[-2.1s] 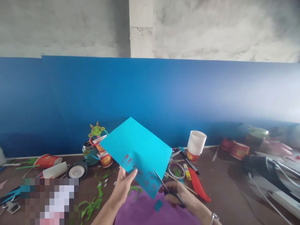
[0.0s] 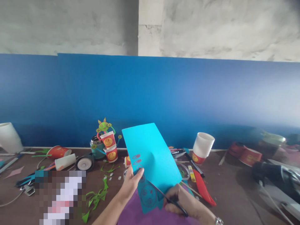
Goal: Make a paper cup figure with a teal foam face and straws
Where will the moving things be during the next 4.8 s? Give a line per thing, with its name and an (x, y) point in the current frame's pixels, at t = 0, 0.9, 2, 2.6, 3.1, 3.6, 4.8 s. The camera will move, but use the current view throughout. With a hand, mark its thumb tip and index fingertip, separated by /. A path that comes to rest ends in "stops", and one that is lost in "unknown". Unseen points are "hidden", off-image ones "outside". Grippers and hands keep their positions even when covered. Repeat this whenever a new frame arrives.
black-handled scissors: (167, 198) (163, 199) (191, 168) hidden hidden (194, 170) (166, 199)
bright teal foam sheet: (151, 161) (160, 155) (159, 161) hidden hidden (168, 173) (155, 165)
plain pale teal sheet: hidden hidden (135, 139) (148, 186) (146, 218) (141, 223) (141, 223)
left hand: (144, 167)/(143, 158) (147, 167)/(148, 174) (146, 164)/(145, 167) (133, 166)/(134, 173) (146, 202)/(145, 203) unknown
right hand: (163, 211)/(164, 211) (161, 208)/(158, 205) (185, 169)/(184, 165) unknown

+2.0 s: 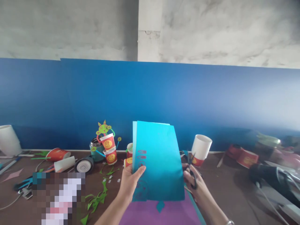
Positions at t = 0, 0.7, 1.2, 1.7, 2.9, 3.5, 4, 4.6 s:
black-handled scissors: (190, 170) hidden hidden (192, 172) (165, 201) (164, 203) (164, 202) (169, 219)
bright teal foam sheet: (158, 162) hidden hidden (167, 175) (155, 167) (151, 164) (153, 162) (150, 162)
plain pale teal sheet: (135, 141) (147, 187) (145, 219) (140, 224) stops
left hand: (145, 166)/(144, 169) (133, 168)/(133, 175) (146, 204)/(144, 205) unknown

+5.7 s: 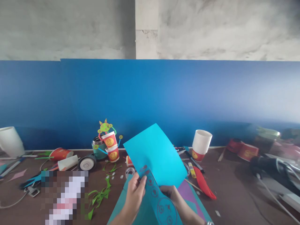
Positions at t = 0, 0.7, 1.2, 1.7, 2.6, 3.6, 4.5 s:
black-handled scissors: hidden (164, 194) (168, 190) (173, 180) (168, 180) (166, 175) (154, 187)
bright teal foam sheet: (155, 157) (161, 161) (168, 163) (167, 165) (164, 190) (174, 187) (174, 187)
teal foam strip with red drawings: hidden hidden hidden (146, 198) (137, 201) (136, 181) (127, 185)
left hand: (148, 176)/(149, 177) (154, 182)/(159, 179) (151, 177)/(155, 175) (152, 175)/(154, 178) (151, 183)/(153, 188) (151, 178)/(152, 188) (144, 174)/(150, 177)
right hand: (154, 200)/(150, 198) (157, 200)/(155, 200) (162, 197)/(162, 198) (172, 189)/(170, 190) (169, 191)/(167, 190) (157, 172)/(160, 169) (146, 185)/(146, 191)

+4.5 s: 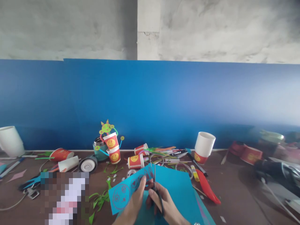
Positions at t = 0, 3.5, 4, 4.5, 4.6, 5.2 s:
teal foam strip with red drawings: (129, 188) (127, 189) (127, 188) (126, 185) (126, 184) (126, 182)
left hand: (147, 177)/(152, 180) (148, 181)/(145, 178) (148, 179)/(147, 178) unknown

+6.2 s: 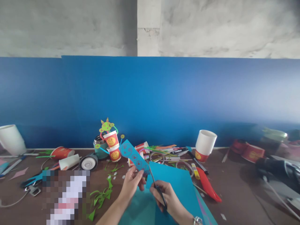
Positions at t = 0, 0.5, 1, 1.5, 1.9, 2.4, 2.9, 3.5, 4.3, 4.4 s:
teal foam strip with red drawings: (135, 157) (140, 152) (149, 151) (152, 153) (155, 155) (155, 155) (155, 155) (156, 156) (158, 159) (159, 159)
left hand: (145, 170)/(144, 172) (144, 168)/(143, 171) (145, 169)/(143, 176) (145, 172)/(143, 179) (145, 171)/(141, 179) (145, 171)/(141, 179) (146, 173)/(142, 181) (148, 174)/(144, 181) stops
right hand: (148, 187)/(151, 193) (147, 191)/(150, 196) stops

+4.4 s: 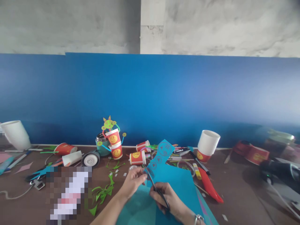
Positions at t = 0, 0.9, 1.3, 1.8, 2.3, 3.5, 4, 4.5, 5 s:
black-handled scissors: (156, 189) (157, 190) (157, 190) (157, 190) (157, 191) (157, 190) (157, 190) (157, 190) (163, 183)
teal foam strip with red drawings: (160, 157) (165, 163) (166, 165) (165, 167) (163, 171) (154, 172) (154, 172) (154, 172) (154, 176)
left hand: (149, 174)/(146, 179) (148, 172)/(146, 180) (148, 174)/(145, 182) (147, 174)/(143, 181) (147, 174)/(141, 180) (147, 172)/(144, 176) (148, 177)/(145, 178) (148, 177)/(145, 179) (145, 180)/(145, 182)
right hand: (148, 190)/(151, 197) (149, 191)/(151, 198) (149, 193)/(151, 199) (149, 193)/(151, 199) (149, 194)/(152, 200) (149, 191)/(150, 192) (149, 192)/(150, 195) (149, 192)/(150, 196) (154, 180)/(155, 183)

